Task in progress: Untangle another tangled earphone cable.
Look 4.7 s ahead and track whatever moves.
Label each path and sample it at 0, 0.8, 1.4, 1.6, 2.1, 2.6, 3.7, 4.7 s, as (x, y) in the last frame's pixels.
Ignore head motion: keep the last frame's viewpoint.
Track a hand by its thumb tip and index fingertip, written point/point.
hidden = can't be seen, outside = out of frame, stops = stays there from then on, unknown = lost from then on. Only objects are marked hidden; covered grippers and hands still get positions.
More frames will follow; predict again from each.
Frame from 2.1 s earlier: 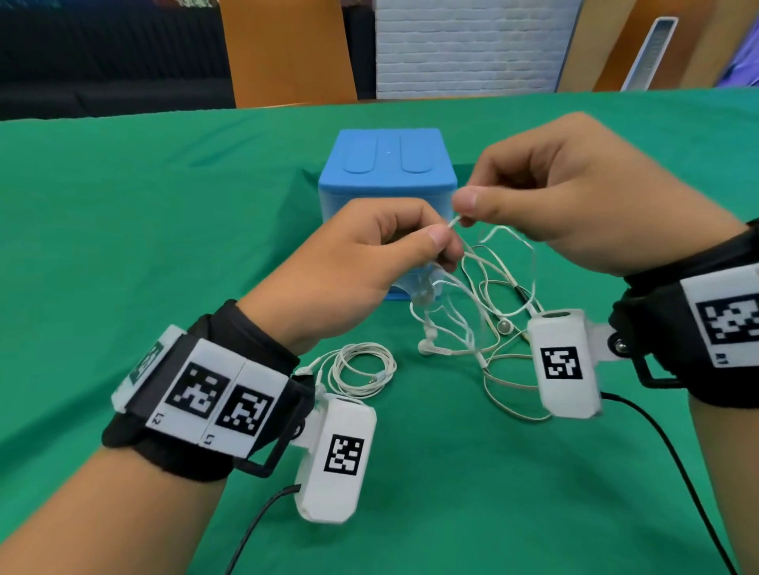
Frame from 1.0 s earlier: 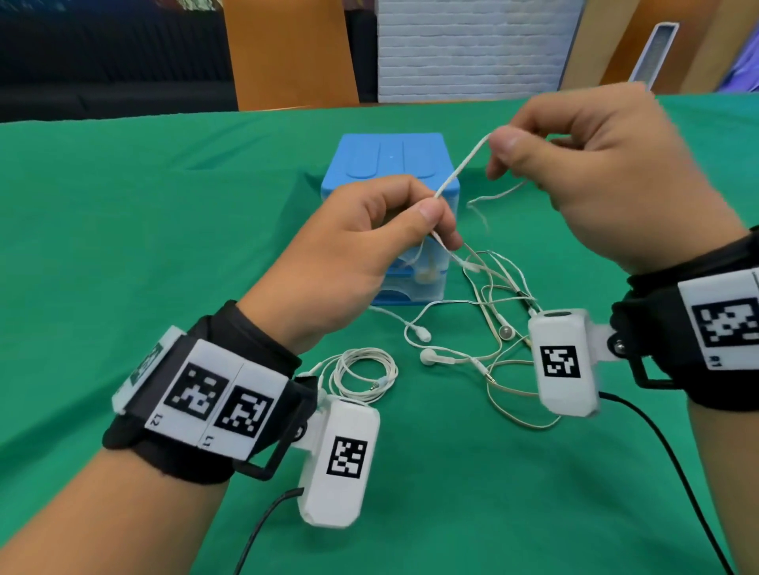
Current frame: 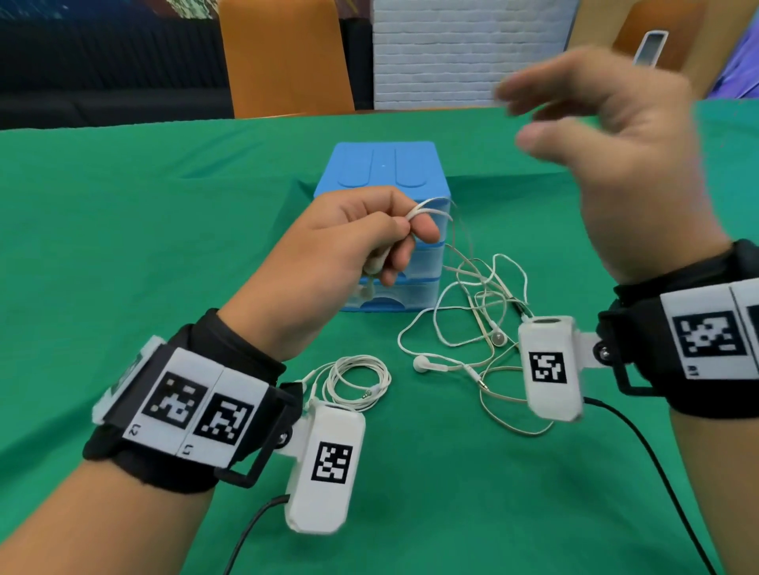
white wired earphones: (432, 211) (432, 241) (437, 253) (442, 262) (411, 273) (405, 298) (380, 279) (393, 269)
left hand: (400, 229)/(428, 243) (403, 240)/(403, 220) (415, 230)/(388, 193) (425, 232)/(396, 192) (406, 220)/(393, 191) (403, 241)/(399, 213) (374, 239)/(389, 227) (395, 230)/(401, 225)
right hand: (524, 134)/(503, 97) (460, 231)/(467, 254) (439, 223)/(442, 234) (425, 234)/(432, 229) (412, 229)/(421, 233) (411, 234)/(418, 242) (400, 261)/(400, 254) (423, 227)/(425, 208)

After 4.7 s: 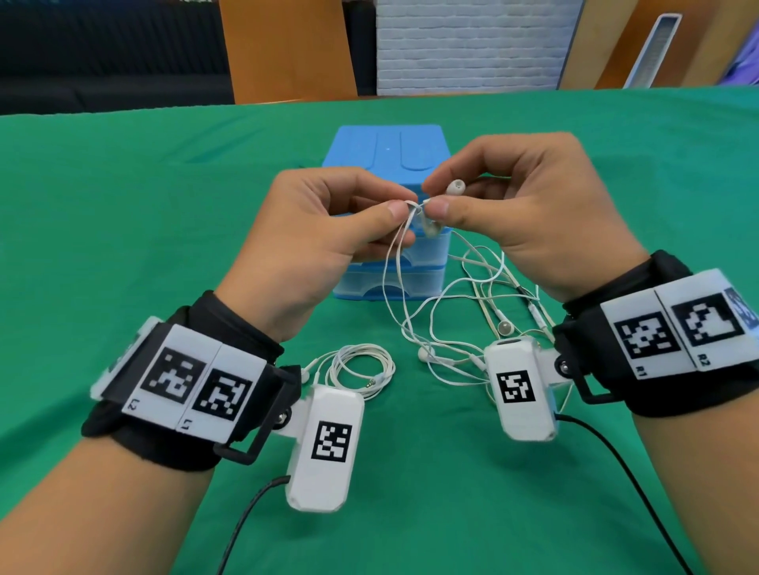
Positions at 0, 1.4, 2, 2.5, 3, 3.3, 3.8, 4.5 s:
white wired earphones: (398, 255) (397, 251) (431, 246) (416, 255) (396, 264) (398, 269) (415, 255) (458, 246)
left hand: (402, 214)/(408, 209) (382, 207)/(390, 205) (419, 199)/(417, 187) (410, 207)/(397, 194) (411, 210)/(368, 199) (400, 231)/(364, 208) (393, 227)/(402, 213) (415, 231)/(409, 227)
right hand: (431, 211)/(432, 192) (422, 206)/(432, 200) (432, 195)/(440, 178) (422, 186)/(417, 192) (397, 218)/(414, 216) (396, 231)/(409, 231) (416, 215)/(422, 223) (430, 211)/(431, 227)

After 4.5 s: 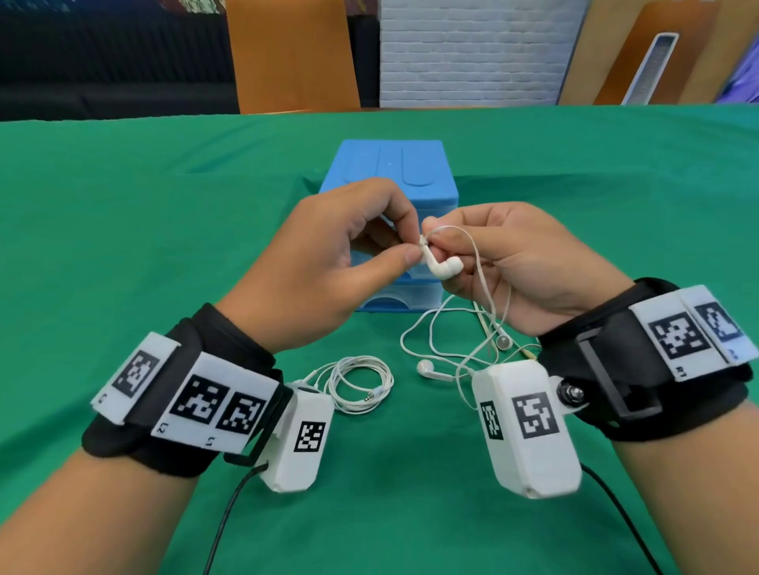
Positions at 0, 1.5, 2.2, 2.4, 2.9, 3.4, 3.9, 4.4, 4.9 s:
white wired earphones: (457, 263) (425, 284) (389, 264) (389, 266) (406, 280) (416, 234) (406, 274) (407, 291) (414, 275)
left hand: (415, 248)/(409, 243) (403, 232)/(386, 235) (381, 222)/(380, 232) (400, 232)/(376, 233) (406, 243)/(390, 218) (404, 252)/(397, 241) (397, 240)/(401, 255) (415, 249)/(401, 264) (415, 250)/(394, 266)
right hand: (430, 229)/(431, 244) (406, 229)/(413, 246) (407, 238)/(413, 238) (400, 226)/(406, 231) (413, 230)/(417, 245) (409, 237)/(415, 252) (410, 237)/(418, 246) (412, 260)/(436, 278) (417, 244)/(417, 257)

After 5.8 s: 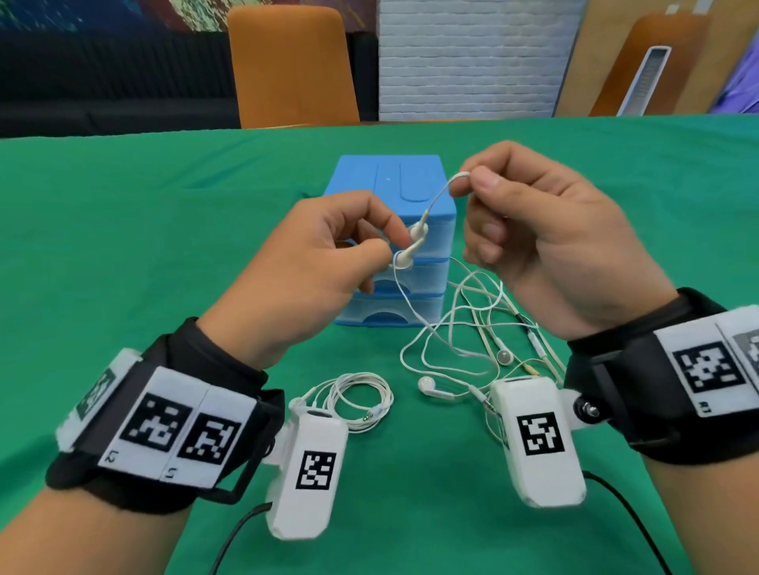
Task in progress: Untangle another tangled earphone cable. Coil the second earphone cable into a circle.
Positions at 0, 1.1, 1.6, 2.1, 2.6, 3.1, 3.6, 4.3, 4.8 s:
white wired earphones: (409, 258) (401, 259) (395, 255) (373, 232) (350, 247) (389, 148) (421, 181) (374, 199) (367, 236)
left hand: (380, 257)/(402, 252) (369, 205)/(390, 187) (404, 204)/(403, 217) (239, 167)/(247, 156) (358, 229)/(378, 217) (286, 173)/(300, 214) (304, 187)/(321, 241) (289, 141)/(348, 127) (356, 185)/(358, 115)
right hand: (474, 180)/(472, 185) (490, 169)/(486, 185) (427, 204)/(424, 188) (463, 222)/(475, 261) (363, 190)/(378, 215) (498, 108)/(496, 132) (547, 89)/(541, 114) (431, 262)/(441, 292) (441, 249)/(446, 297)

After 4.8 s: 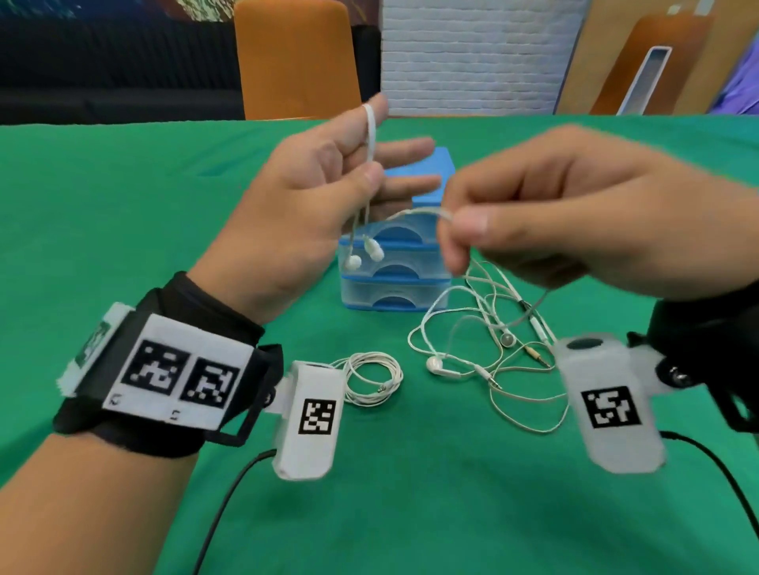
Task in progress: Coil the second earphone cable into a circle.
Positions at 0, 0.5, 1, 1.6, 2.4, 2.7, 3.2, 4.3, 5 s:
white wired earphones: (391, 216) (443, 183) (382, 200) (445, 179) (439, 210) (445, 173) (438, 197) (358, 160) (457, 185)
left hand: (379, 169)/(380, 104) (426, 186)/(448, 233) (381, 167)/(385, 117) (421, 181)/(439, 229) (428, 206)/(444, 235) (420, 167)/(456, 210) (419, 169)/(430, 228) (356, 116)/(415, 93) (446, 183)/(483, 220)
right hand: (464, 224)/(466, 269) (490, 134)/(507, 182) (403, 265)/(423, 305) (475, 166)/(483, 203) (475, 190)/(472, 226) (480, 161)/(486, 197) (434, 224)/(430, 213) (478, 213)/(471, 228) (496, 164)/(505, 206)

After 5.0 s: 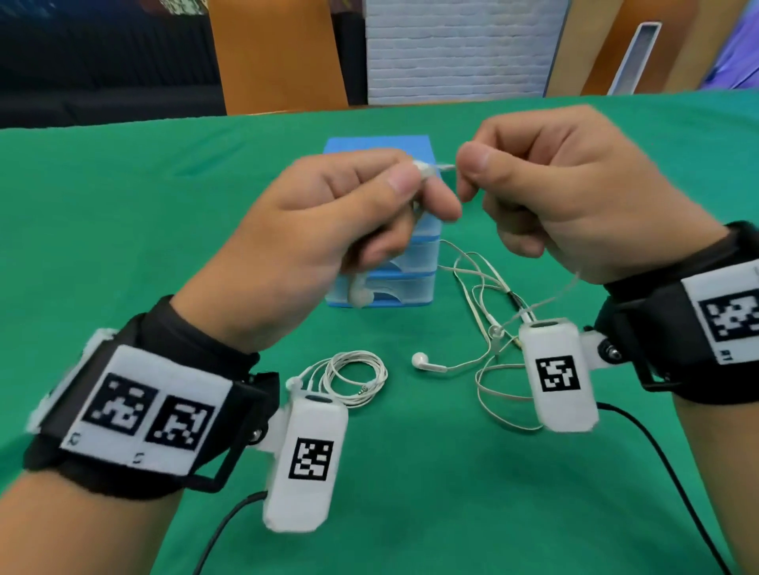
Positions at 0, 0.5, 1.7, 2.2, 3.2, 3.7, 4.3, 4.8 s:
white wired earphones: (425, 174) (363, 184) (392, 229) (392, 228) (387, 211) (361, 210) (353, 234) (300, 293)
left hand: (411, 173)/(454, 211) (366, 162)/(383, 126) (385, 204)/(387, 200) (389, 194)/(390, 200) (371, 197)/(376, 196) (342, 183)/(343, 178) (342, 205)/(343, 204) (294, 272)/(290, 272)
right hand: (466, 150)/(478, 195) (410, 233)/(428, 280) (414, 192)/(430, 222) (419, 229)/(411, 234) (424, 204)/(427, 167) (398, 233)/(394, 197) (383, 244)/(384, 223) (338, 289)/(328, 283)

